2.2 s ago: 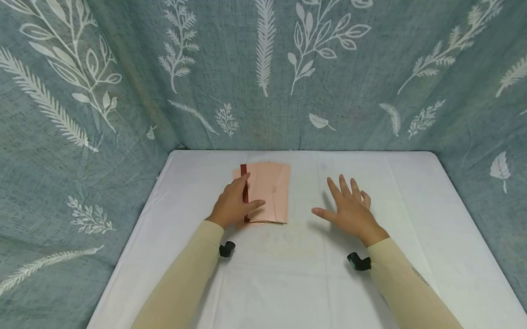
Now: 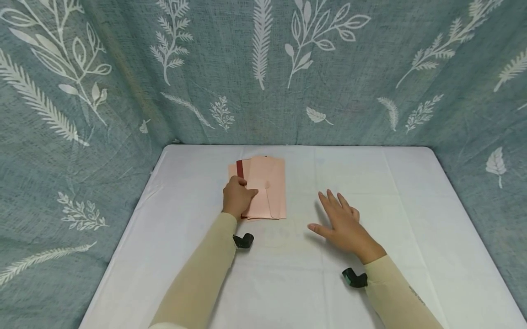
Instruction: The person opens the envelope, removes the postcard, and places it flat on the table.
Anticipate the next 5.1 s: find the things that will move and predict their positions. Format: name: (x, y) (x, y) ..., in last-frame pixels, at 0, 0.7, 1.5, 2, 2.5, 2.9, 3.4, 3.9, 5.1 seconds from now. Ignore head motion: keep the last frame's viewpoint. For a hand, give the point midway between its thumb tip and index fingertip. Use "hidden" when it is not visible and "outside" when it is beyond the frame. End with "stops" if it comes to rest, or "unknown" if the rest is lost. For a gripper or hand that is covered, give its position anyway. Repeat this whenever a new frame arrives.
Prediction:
pink envelope: (263, 187) (259, 186) (281, 209) (291, 230) (293, 239) stops
left hand: (242, 186) (235, 184) (257, 202) (266, 221) (267, 230) (264, 232) (276, 230) (280, 241) unknown

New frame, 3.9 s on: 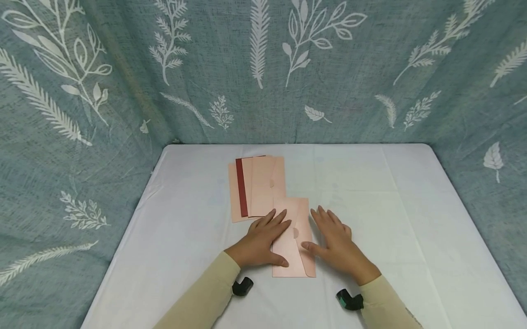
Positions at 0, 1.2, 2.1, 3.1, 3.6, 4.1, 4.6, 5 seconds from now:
right hand: (295, 224) (287, 235) (288, 235) (304, 227) (309, 227) stops

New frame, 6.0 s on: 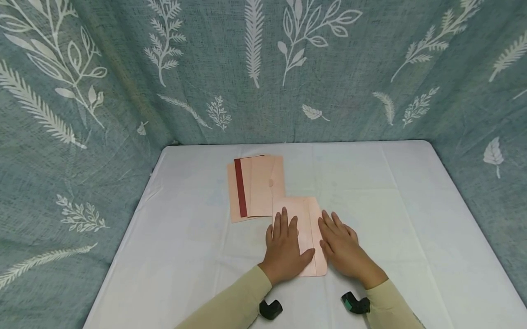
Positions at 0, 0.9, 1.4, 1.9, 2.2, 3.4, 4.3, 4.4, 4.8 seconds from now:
left hand: (293, 230) (298, 236) stops
right hand: (308, 227) (308, 228) (308, 227) (303, 225) (296, 225) (296, 229) (299, 231) stops

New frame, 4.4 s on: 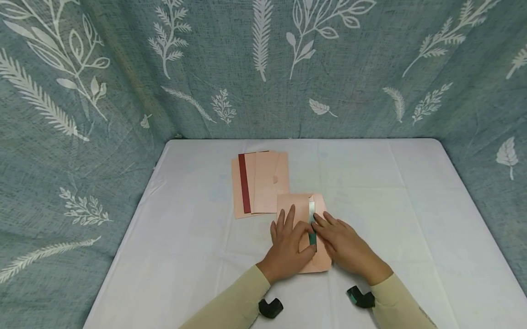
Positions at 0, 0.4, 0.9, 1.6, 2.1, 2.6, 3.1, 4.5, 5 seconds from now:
right hand: (305, 229) (306, 229) (307, 228) (308, 229) (310, 228) (314, 226) (317, 224) (325, 206) (316, 209)

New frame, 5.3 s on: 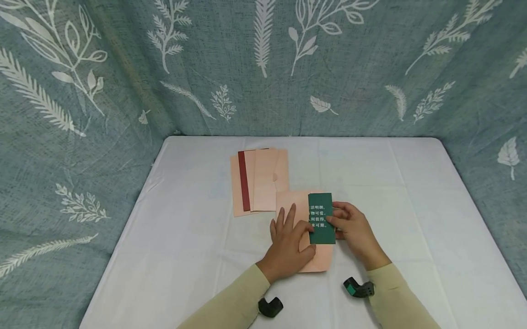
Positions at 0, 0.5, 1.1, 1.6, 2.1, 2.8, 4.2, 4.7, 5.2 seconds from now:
green postcard with white text: (319, 218) (324, 218) (327, 216) (330, 215) (336, 213) (344, 212) (366, 212) (377, 214) (384, 215)
right hand: (317, 209) (323, 207) (327, 207) (331, 206) (337, 204) (346, 203) (368, 203) (378, 204) (386, 205)

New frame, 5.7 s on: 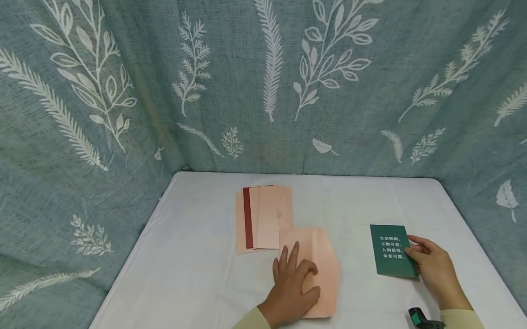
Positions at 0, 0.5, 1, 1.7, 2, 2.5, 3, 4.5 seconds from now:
left hand: (305, 277) (304, 276) (304, 276) (305, 276) (305, 276) (307, 278) (307, 273) (274, 230)
right hand: (394, 238) (397, 237) (396, 236) (338, 245) (323, 252) (315, 259) unknown

